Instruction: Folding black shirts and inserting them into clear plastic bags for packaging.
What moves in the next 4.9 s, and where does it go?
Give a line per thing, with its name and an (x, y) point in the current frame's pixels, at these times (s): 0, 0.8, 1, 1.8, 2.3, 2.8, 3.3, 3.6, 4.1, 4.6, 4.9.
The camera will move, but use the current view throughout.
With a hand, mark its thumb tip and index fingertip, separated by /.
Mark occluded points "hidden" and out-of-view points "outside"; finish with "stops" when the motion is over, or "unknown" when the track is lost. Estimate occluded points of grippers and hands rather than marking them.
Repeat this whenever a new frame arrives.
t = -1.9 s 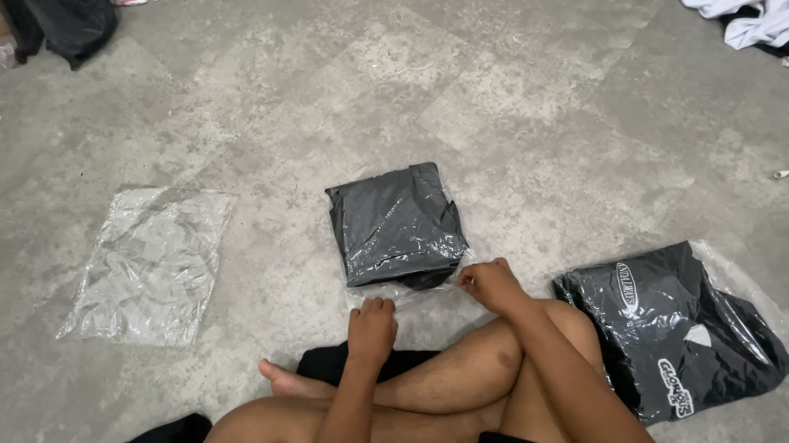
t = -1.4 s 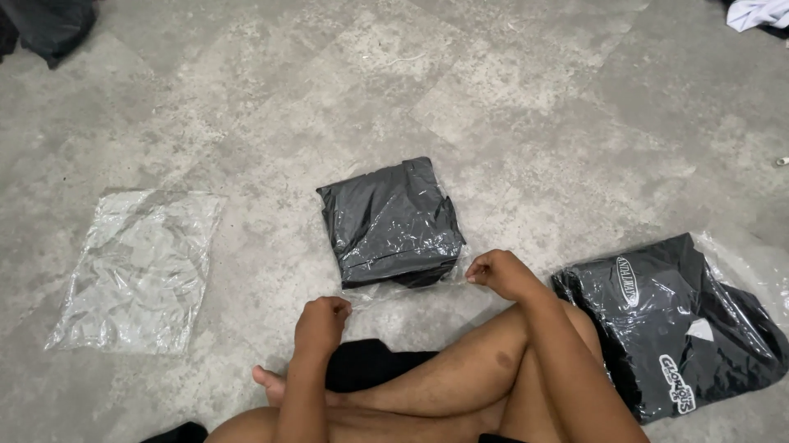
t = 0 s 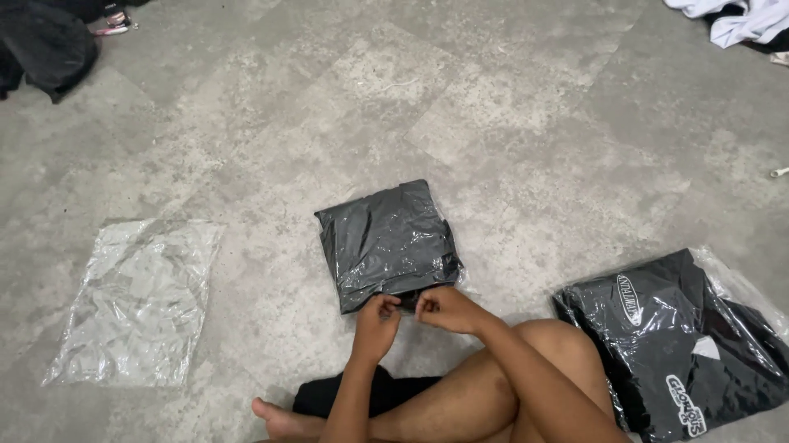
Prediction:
black shirt packed in clear plastic bag: (387, 246) (387, 238) (385, 239) (397, 251) (392, 269) (395, 308) (381, 267) (382, 271) (410, 280) (760, 350) (742, 360)
left hand: (396, 315)/(398, 305) (390, 315)/(376, 294) (377, 313)/(371, 291) (363, 301)/(367, 282) (361, 306)/(364, 297) (315, 241)/(313, 272) (321, 237)/(319, 246) (308, 269)/(302, 288) (339, 290)/(341, 288) (666, 284)/(664, 263) (666, 318)/(650, 285)
right hand: (424, 310)/(421, 311) (443, 293)/(438, 270) (446, 296)/(433, 267) (444, 292)/(432, 287) (455, 280)/(454, 277) (429, 197)/(433, 231) (395, 220)/(398, 203) (426, 248)/(440, 243) (460, 280)/(458, 265) (756, 414)/(759, 405) (718, 419)/(717, 416)

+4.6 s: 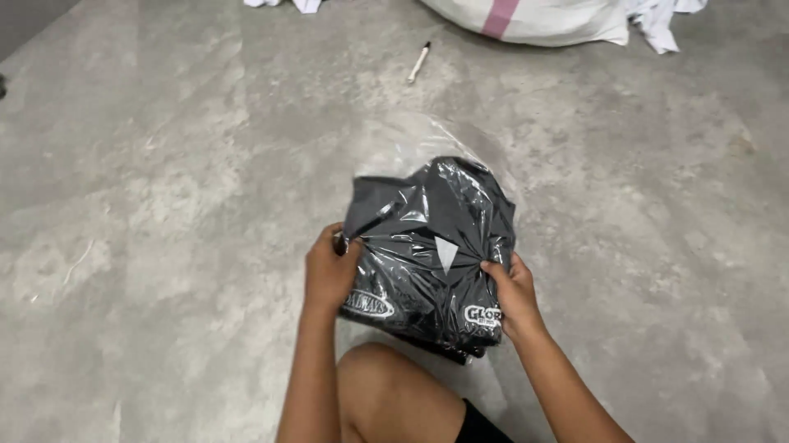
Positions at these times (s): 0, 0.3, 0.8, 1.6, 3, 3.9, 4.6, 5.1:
black shirt packed in clear plastic bag: (428, 246) (451, 242) (444, 241) (403, 265) stops
left hand: (355, 250)/(346, 234) (396, 258)/(373, 242) (398, 272)/(373, 261) outside outside outside outside outside
right hand: (484, 268)/(485, 257) (494, 275)/(496, 270) (461, 252)/(469, 224) (344, 332)/(327, 301) outside outside outside outside

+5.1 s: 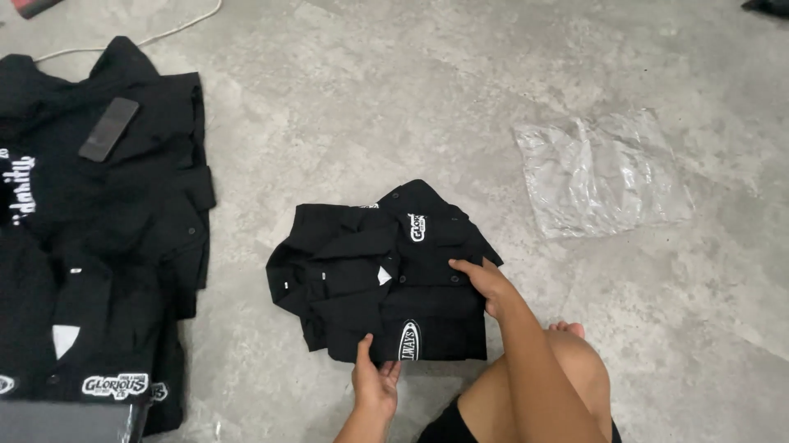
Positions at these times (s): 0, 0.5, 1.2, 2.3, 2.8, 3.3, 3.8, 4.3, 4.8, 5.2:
folded black shirt with white logos: (394, 281) (393, 285) (787, 325) outside outside outside outside outside outside outside
clear plastic bag: (600, 175) (600, 175) (600, 175) (600, 175) (584, 189) (675, 364) outside outside outside (785, 379)
left hand: (365, 338)/(377, 340) (362, 330)/(378, 329) (647, 290)/(618, 249) (714, 416)/(690, 397) (576, 269)/(577, 226) (584, 316)/(597, 319) outside outside outside/(717, 412) (681, 409)/(688, 364)
right hand: (454, 263)/(454, 264) (452, 265)/(450, 259) outside outside outside outside outside outside outside outside

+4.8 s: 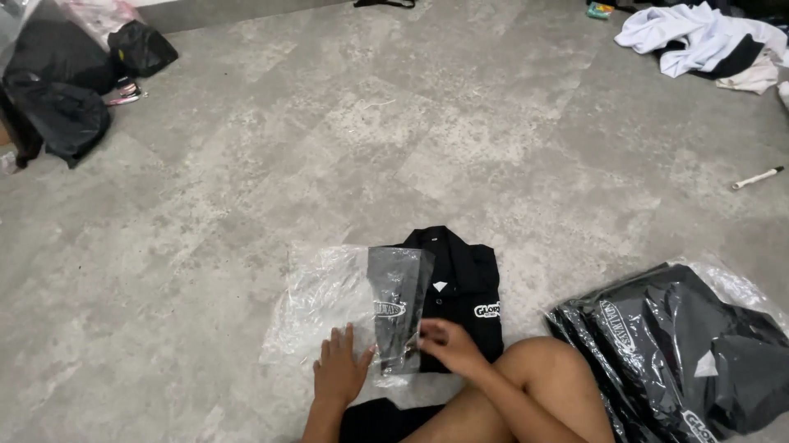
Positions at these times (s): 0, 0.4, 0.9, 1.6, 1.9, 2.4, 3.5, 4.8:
folded black shirt with white logos: (436, 305) (441, 300) (422, 325) (394, 328) (405, 328) (430, 317) (376, 317) (367, 329)
clear plastic bag: (349, 310) (286, 318) (243, 323) (243, 323) (243, 323) (268, 324) (240, 299) (318, 304)
left hand: (372, 349)/(345, 326) (341, 351)/(312, 330) (370, 351)/(354, 346) (369, 335)/(367, 336) (363, 329)/(371, 336) (358, 348)/(356, 339) (367, 334)/(364, 323) (354, 344)/(343, 350)
right hand: (425, 344)/(422, 322) (431, 331)/(433, 290) (416, 289)/(411, 252) (392, 314)/(384, 293) (390, 386)/(389, 316) (420, 312)/(419, 279) (376, 300)/(374, 269) (411, 331)/(406, 330)

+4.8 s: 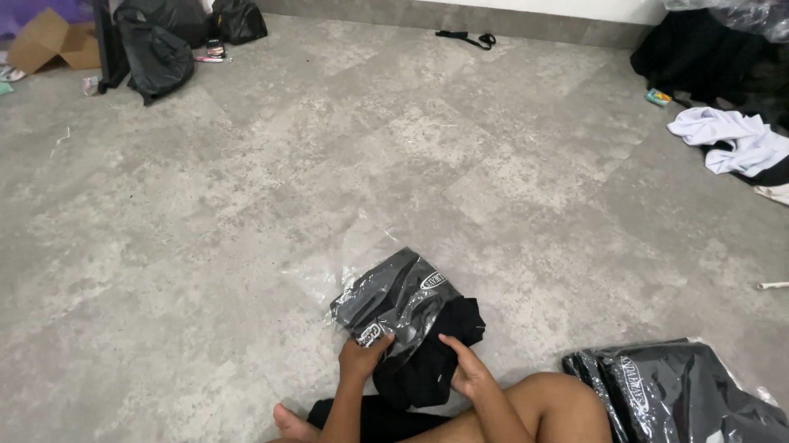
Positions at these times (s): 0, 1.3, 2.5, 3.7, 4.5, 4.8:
folded black shirt with white logos: (409, 326) (416, 313) (429, 317) (444, 302) (420, 313) (450, 308)
clear plastic bag: (376, 289) (416, 293) (432, 303) (450, 298) (427, 313) (456, 310)
left hand: (388, 338)/(373, 342) (374, 322)/(377, 335) (397, 320)/(368, 315) (420, 337)/(412, 340) (384, 330)/(360, 328) (412, 359)/(426, 363)
right hand: (445, 340)/(436, 339) (447, 340)/(435, 337) (468, 340)/(456, 331) (458, 345)/(455, 335) (450, 353)/(441, 347) (467, 348)/(456, 342)

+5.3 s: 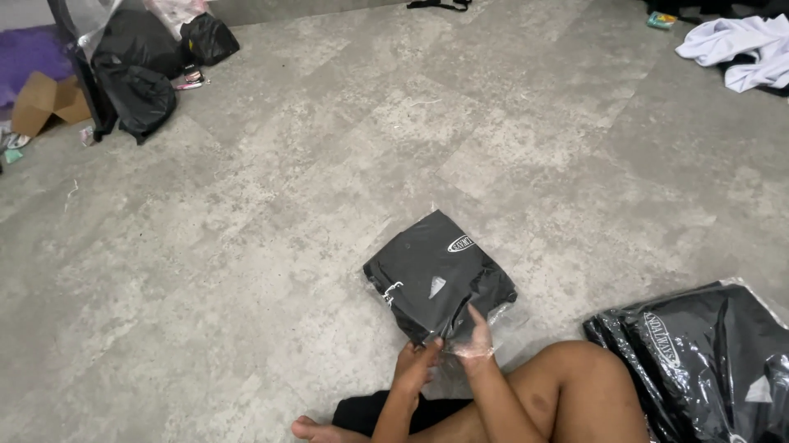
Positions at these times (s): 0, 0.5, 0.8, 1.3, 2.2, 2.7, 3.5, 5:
folded black shirt with white logos: (439, 279) (445, 236) (420, 278) (411, 280) (390, 266) (396, 266) (399, 273) (388, 276)
clear plastic bag: (439, 282) (445, 239) (420, 283) (411, 284) (392, 269) (397, 270) (401, 275) (388, 279)
left hand: (431, 342)/(434, 342) (445, 360)/(445, 320) (417, 369)/(414, 380) (379, 337)/(360, 329) (398, 341)/(393, 305) (423, 355)/(407, 318) (395, 352)/(395, 343) (356, 339)/(352, 337)
right hand: (466, 308)/(450, 306) (447, 307)/(444, 286) (444, 350)/(420, 321) (464, 310)/(480, 294) (431, 356)/(421, 340) (432, 342)/(428, 330) (435, 326)/(429, 326) (456, 318)/(467, 320)

